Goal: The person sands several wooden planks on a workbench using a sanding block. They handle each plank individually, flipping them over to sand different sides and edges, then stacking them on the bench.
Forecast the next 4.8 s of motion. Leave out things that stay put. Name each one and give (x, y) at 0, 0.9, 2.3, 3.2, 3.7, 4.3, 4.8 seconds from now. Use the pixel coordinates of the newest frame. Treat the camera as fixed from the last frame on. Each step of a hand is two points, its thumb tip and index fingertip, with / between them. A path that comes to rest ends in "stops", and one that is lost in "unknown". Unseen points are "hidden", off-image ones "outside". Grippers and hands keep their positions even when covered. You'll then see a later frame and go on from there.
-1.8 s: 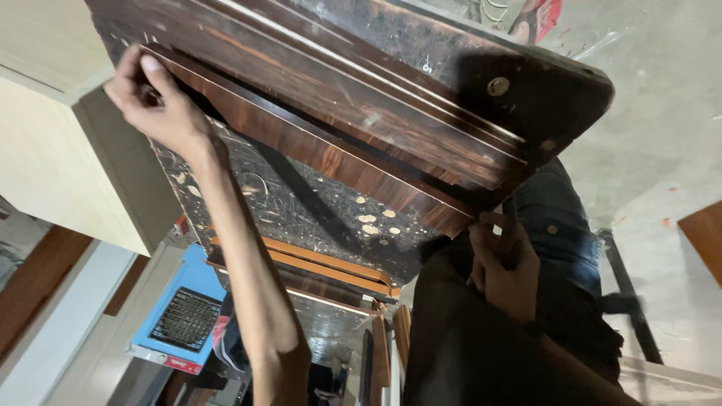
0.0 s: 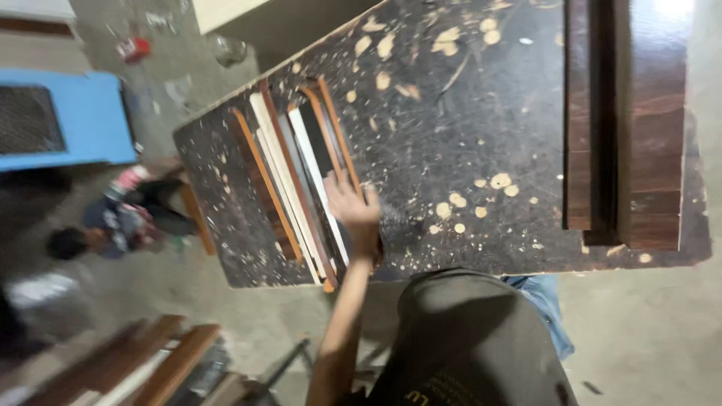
metal scraper blade with black handle: hidden (596, 383) (533, 327) (527, 310) (510, 310) (540, 357) (521, 306)
dark brown woodgrain plank: (296, 180) (307, 180) (459, 188) (442, 188) (454, 196) (457, 179) (434, 170)
left hand: (373, 180)/(345, 162) (314, 210)/(296, 209) (462, 206)/(483, 168) (501, 202)/(503, 177) (517, 206)/(525, 179) (530, 289)/(537, 276) (428, 132)/(411, 113)

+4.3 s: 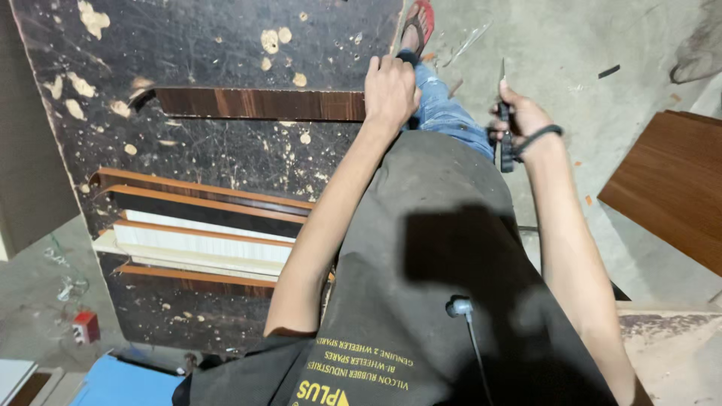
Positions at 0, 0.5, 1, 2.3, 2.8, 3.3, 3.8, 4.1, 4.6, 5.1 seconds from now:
metal scraper blade with black handle: (504, 118) (414, 113) (404, 114) hidden hidden (378, 84) (396, 75) (481, 48) (562, 96) (431, 101)
dark brown woodgrain plank: (276, 105) (265, 119) (267, 129) hidden hidden (263, 120) (257, 110) (180, 37) (315, 87) (303, 108)
left hand: (417, 92)/(406, 79) (187, 112)/(176, 117) (143, 111)/(130, 112) unknown
right hand: (494, 88)/(512, 83) (409, 133)/(416, 81) (397, 129)/(402, 88) unknown

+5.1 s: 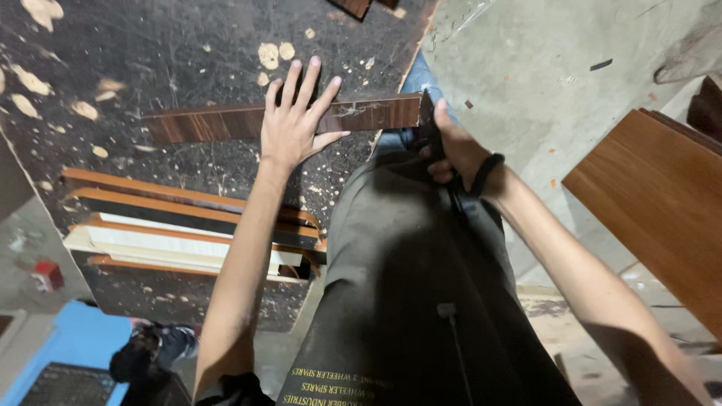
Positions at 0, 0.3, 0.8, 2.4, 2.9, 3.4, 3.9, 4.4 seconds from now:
metal scraper blade with black handle: (431, 130) (433, 125) (450, 96) (393, 114) (179, 149) (292, 131) (428, 108) (428, 55)
dark brown woodgrain plank: (288, 120) (289, 123) (300, 123) hidden hidden (199, 143) (230, 120) (292, 96)
right hand: (444, 99)/(428, 139) (439, 92)/(426, 136) (449, 54)/(449, 93) (380, 136)/(377, 96) (187, 159)/(185, 139) unknown

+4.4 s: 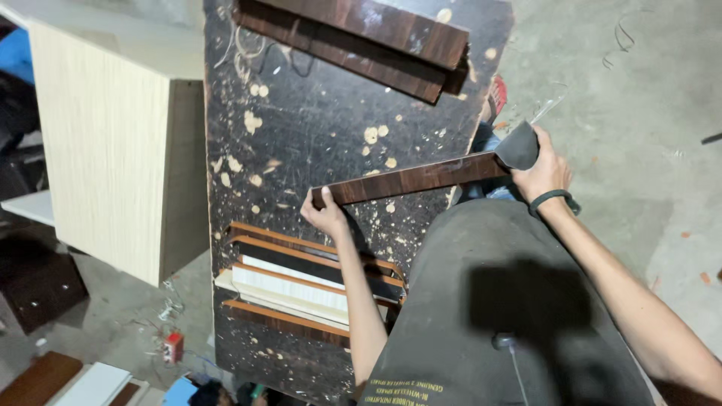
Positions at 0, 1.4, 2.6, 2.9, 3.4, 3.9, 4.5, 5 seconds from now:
metal scraper blade with black handle: (518, 148) (545, 51) (613, 148) (605, 158) (601, 146) (600, 151) (588, 143) (602, 149)
dark brown woodgrain plank: (412, 180) (340, 200) stops
cream plank with orange edging: (288, 302) hidden (315, 276) (320, 273) (309, 291) (319, 294) stops
white plank with orange edging: (293, 290) (293, 290) (293, 290) (293, 290) (293, 290) (340, 267) (333, 275) (333, 278)
left hand: (325, 186)/(311, 189) (270, 42)/(246, 52) (345, 268)/(328, 280) (345, 278)/(329, 284) (342, 276)/(326, 292) (365, 258)/(352, 281) (362, 269)/(338, 286) (431, 273)/(411, 294)
right hand: (506, 160)/(536, 126) (540, 57)/(551, 30) (592, 144)/(624, 136) (577, 157)/(606, 147) (581, 143)/(608, 128) (581, 149)/(604, 137) (577, 144)/(598, 133) (581, 148)/(605, 138)

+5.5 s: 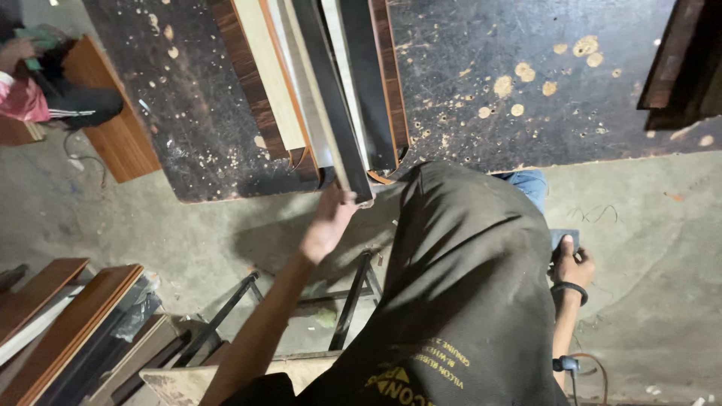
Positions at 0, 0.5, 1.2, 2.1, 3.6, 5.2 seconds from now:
metal scraper blade with black handle: (563, 244) (565, 238) (604, 219) (551, 170) (594, 213) (464, 51)
black plank: (331, 101) (366, 83) (478, 40) (488, 48) (548, 57) hidden
left hand: (356, 184)/(364, 178) (399, 124)/(411, 121) (526, 117)/(507, 117) (541, 90)/(564, 51) (593, 193)/(583, 184) unknown
right hand: (569, 236)/(569, 245) (562, 230)/(585, 237) (630, 210)/(609, 192) (566, 153)/(543, 170) (568, 216)/(622, 199) (455, 58)/(472, 29)

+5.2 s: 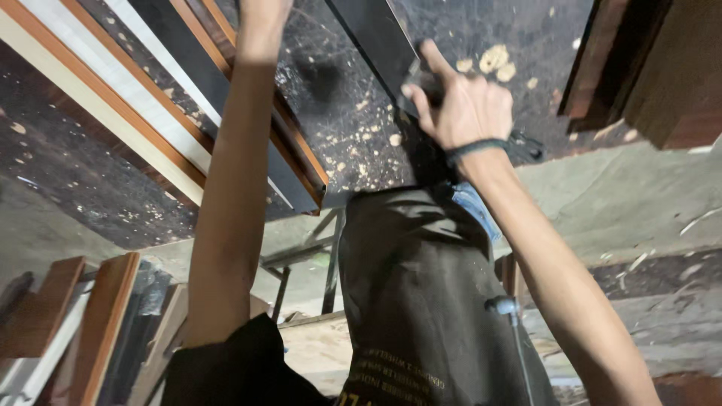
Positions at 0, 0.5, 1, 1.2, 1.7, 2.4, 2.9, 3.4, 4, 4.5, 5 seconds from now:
metal scraper blade with black handle: (426, 81) (507, 158) (568, 216) (566, 227) (599, 286) (540, 239) (500, 232) (550, 251) (533, 242) (486, 172) (410, 63)
black plank: hidden hidden hidden (398, 56) (578, 191) (504, 166) (472, 193) (499, 173) (434, 130) (423, 104) hidden

